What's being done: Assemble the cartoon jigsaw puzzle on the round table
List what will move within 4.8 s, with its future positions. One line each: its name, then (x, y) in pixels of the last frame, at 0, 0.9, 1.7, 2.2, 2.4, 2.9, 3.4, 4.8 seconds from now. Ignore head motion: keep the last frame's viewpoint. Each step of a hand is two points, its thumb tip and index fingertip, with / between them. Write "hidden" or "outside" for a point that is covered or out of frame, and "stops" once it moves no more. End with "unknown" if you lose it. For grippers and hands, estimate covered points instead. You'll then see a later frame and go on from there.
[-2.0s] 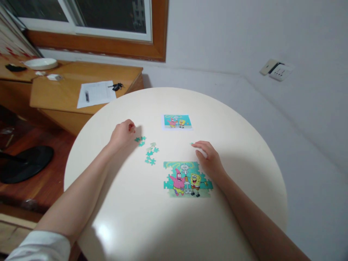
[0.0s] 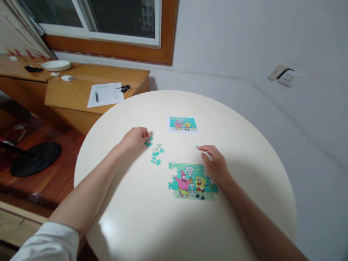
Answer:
turquoise jigsaw piece: (154, 159) (154, 159) (154, 159) (154, 159) (154, 159) (154, 159) hidden (184, 158)
left hand: (147, 138)/(148, 139) (156, 148)/(153, 150) (152, 151)/(156, 152) (151, 150)/(159, 149) (152, 149)/(159, 148) (152, 165)/(153, 161) (152, 161)/(151, 159) (181, 158)/(180, 159)
right hand: (202, 153)/(197, 150) (202, 153)/(197, 151) (202, 153)/(197, 152) (202, 153)/(197, 152) (202, 153)/(197, 152) (202, 153)/(197, 152) (202, 153)/(196, 152) (196, 156)/(189, 157)

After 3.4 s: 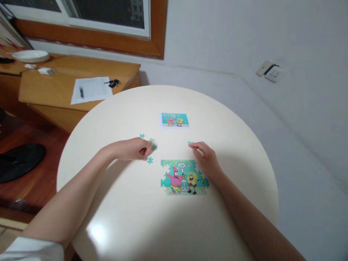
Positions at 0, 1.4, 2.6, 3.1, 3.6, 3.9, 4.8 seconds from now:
turquoise jigsaw piece: hidden (176, 155) (190, 151) (187, 153) stops
left hand: (144, 159)/(142, 157) (173, 154)/(172, 156) (153, 128)/(147, 137) (144, 128)/(140, 136) (139, 124)/(136, 132) (134, 120)/(132, 128) (134, 121)/(130, 124)
right hand: (195, 149)/(188, 148) (188, 152)/(182, 154) (193, 151)/(192, 156) (192, 152)/(193, 158) (190, 151)/(192, 157) (189, 152)/(193, 158) (190, 150)/(196, 158)

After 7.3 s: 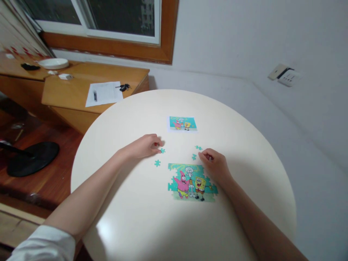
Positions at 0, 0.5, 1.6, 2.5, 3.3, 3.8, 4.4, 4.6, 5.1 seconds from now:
turquoise jigsaw piece: (194, 157) (194, 157) (195, 155) (199, 150) (199, 151) hidden hidden hidden hidden
left hand: (158, 150)/(160, 148) (158, 147)/(161, 148) (140, 132)/(142, 136) (141, 135)/(144, 135) (137, 143)/(142, 142) (139, 143)/(134, 144) (140, 143)/(133, 144) (140, 143)/(133, 143) (141, 141)/(137, 141)
right hand: (200, 153)/(203, 160) (206, 156)/(198, 149) (194, 157)/(196, 156) (199, 152)/(199, 147) (198, 152)/(198, 149) stops

